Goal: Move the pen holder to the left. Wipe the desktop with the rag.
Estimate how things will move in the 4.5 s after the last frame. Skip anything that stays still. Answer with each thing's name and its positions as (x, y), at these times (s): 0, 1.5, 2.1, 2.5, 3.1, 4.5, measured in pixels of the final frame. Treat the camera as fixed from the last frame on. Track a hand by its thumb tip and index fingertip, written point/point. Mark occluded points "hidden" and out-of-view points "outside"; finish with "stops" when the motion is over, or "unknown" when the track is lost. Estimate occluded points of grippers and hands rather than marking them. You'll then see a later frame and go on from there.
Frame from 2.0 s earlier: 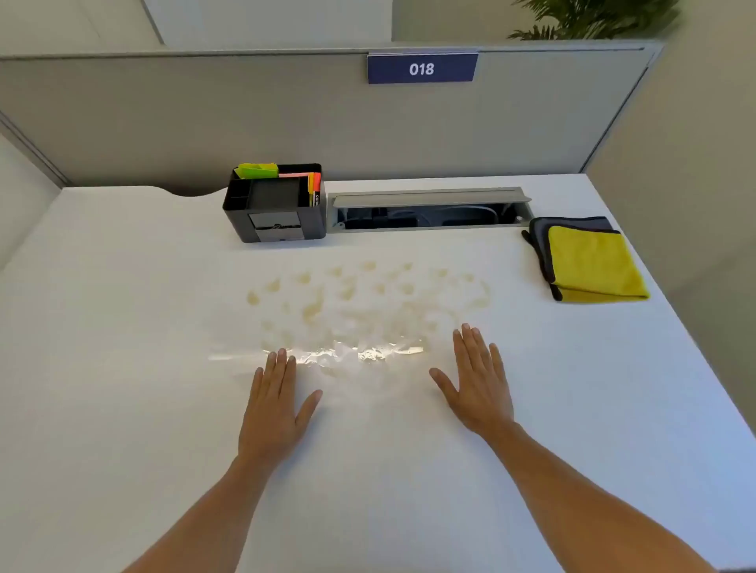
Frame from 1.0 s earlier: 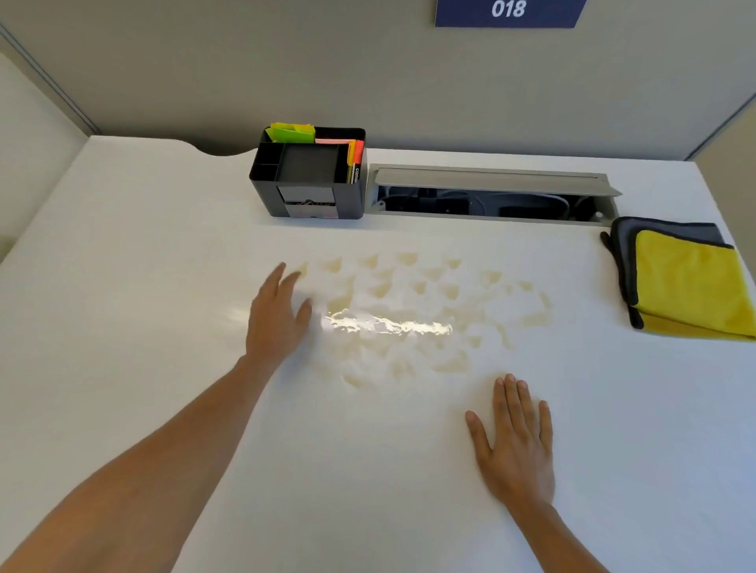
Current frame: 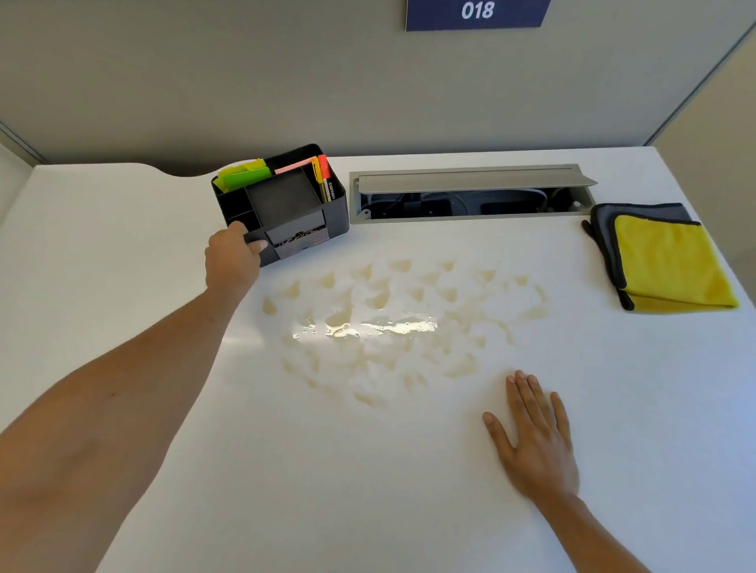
black pen holder: (281, 203) (84, 298) stops
yellow and gray rag: (661, 258) (661, 258) (661, 258) (661, 258) (661, 258) (515, 335)
left hand: (258, 241)/(242, 245) (87, 360)/(73, 365) (207, 367)/(175, 361) (449, 453)/(429, 428) (449, 451)/(427, 423) (351, 437)/(328, 416)
right hand: (492, 415)/(514, 377) (498, 417)/(515, 378) (496, 415)/(515, 378) (500, 414)/(516, 377) (620, 328)/(631, 297) (501, 354)/(542, 320)

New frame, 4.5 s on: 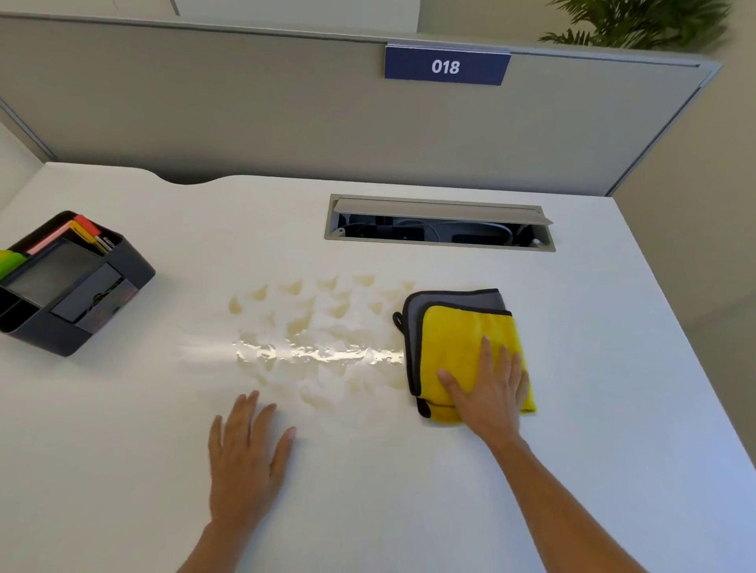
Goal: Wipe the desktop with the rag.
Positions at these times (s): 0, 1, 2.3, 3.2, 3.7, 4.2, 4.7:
yellow and gray rag: (463, 354) (380, 277) (380, 340) (315, 411) (254, 342) (261, 311) (253, 302)
left hand: (288, 432)/(272, 412) (266, 419)/(243, 401) (258, 424)/(247, 409) (201, 425)/(187, 403) (180, 420)/(180, 400) stops
right hand: (444, 369)/(487, 341) (346, 273)/(381, 253) (365, 349)/(368, 328) (276, 451)/(292, 406) (217, 366)/(230, 332) (213, 328)/(236, 304) (210, 315)/(226, 287)

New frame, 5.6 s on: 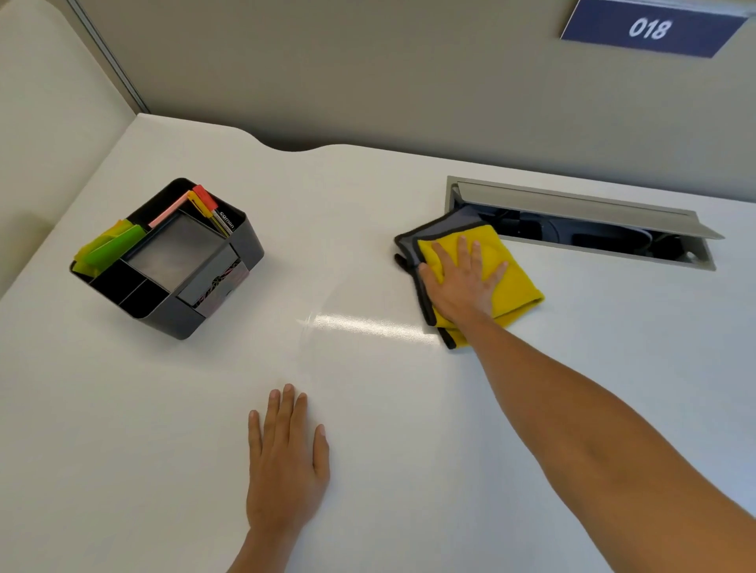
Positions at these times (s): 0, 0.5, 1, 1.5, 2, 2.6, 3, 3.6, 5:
yellow and gray rag: (468, 274) (361, 347) (525, 397) (593, 457) (568, 481) (712, 468) (749, 416) (611, 333) (712, 452)
left hand: (316, 432)/(300, 402) (315, 435)/(300, 408) (316, 442)/(304, 419) (378, 447)/(365, 418) (547, 497)/(518, 452) (537, 489)/(509, 450) (531, 485)/(506, 445) (541, 477)/(508, 444) (532, 486)/(511, 445)
right hand: (425, 264)/(439, 243) (323, 371)/(322, 335) (486, 392)/(488, 357) (542, 450)/(555, 408) (535, 492)/(539, 449) (671, 452)/(685, 421) (706, 392)/(725, 372) (581, 332)/(587, 298) (675, 444)/(693, 406)

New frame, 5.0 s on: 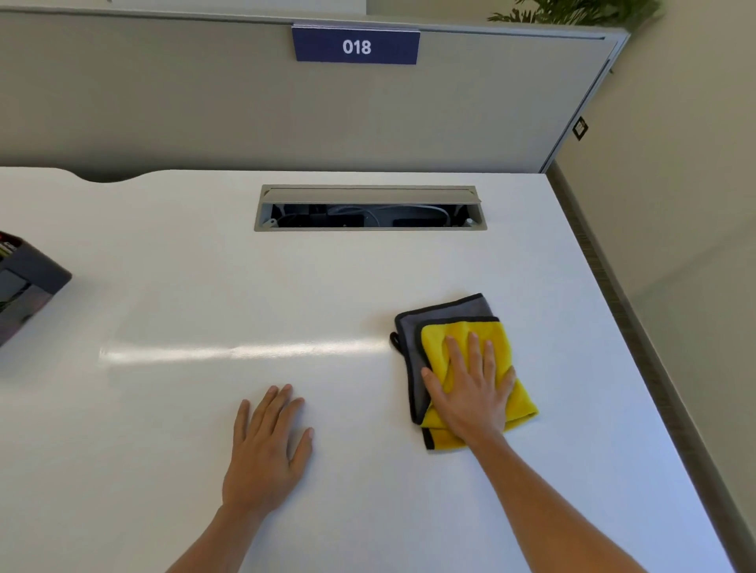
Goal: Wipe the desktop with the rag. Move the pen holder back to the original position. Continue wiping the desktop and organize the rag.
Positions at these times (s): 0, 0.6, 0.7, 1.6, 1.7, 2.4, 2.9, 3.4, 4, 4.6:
black pen holder: (20, 284) (20, 284) (20, 284) outside outside (112, 210) (189, 199) (196, 186) stops
yellow and gray rag: (462, 371) (351, 390) (376, 370) (376, 370) (376, 370) (376, 370) (376, 370) (376, 370) (245, 298) (206, 357)
left hand: (306, 432)/(300, 403) (263, 425)/(268, 398) (224, 415)/(231, 391) outside outside (62, 246)/(52, 246) (141, 217)/(135, 213) (154, 212)/(146, 186) (106, 364)/(120, 366) (117, 375)/(119, 361)
right hand: (429, 371)/(453, 339) (313, 387)/(349, 352) (287, 384)/(324, 348) (202, 349)/(243, 316) (201, 349)/(242, 316) (207, 350)/(246, 321) (206, 351)/(245, 321) (207, 351)/(245, 320) (198, 292)/(235, 268) (163, 372)/(187, 330)

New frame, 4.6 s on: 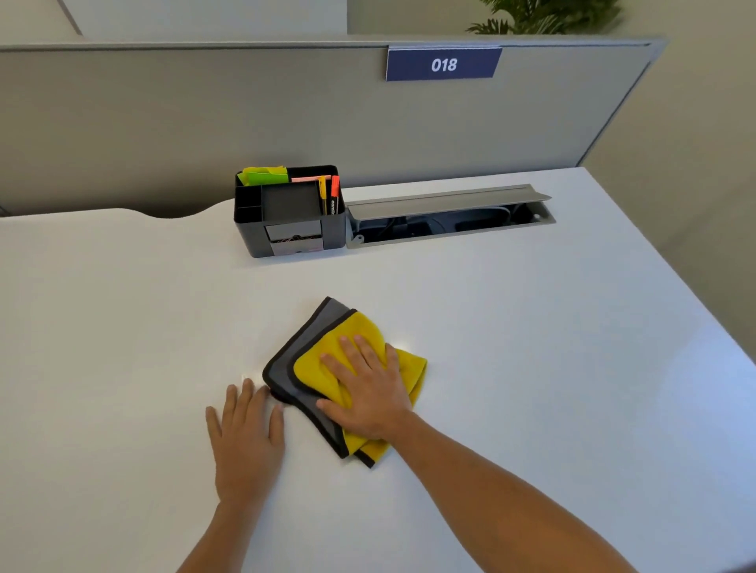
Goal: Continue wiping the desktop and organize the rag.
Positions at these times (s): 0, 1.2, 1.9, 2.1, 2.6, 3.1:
yellow and gray rag: (344, 378) (599, 363) (623, 352) (633, 349) (667, 241) (608, 251)
left hand: (275, 409)/(264, 396) (518, 366)/(494, 354) (535, 339)/(508, 324) stops
right hand: (321, 399)/(327, 353) (582, 361)/(586, 331) (665, 335)/(676, 320) (661, 313)/(661, 299) (662, 210)/(659, 189) (645, 250)/(648, 221)

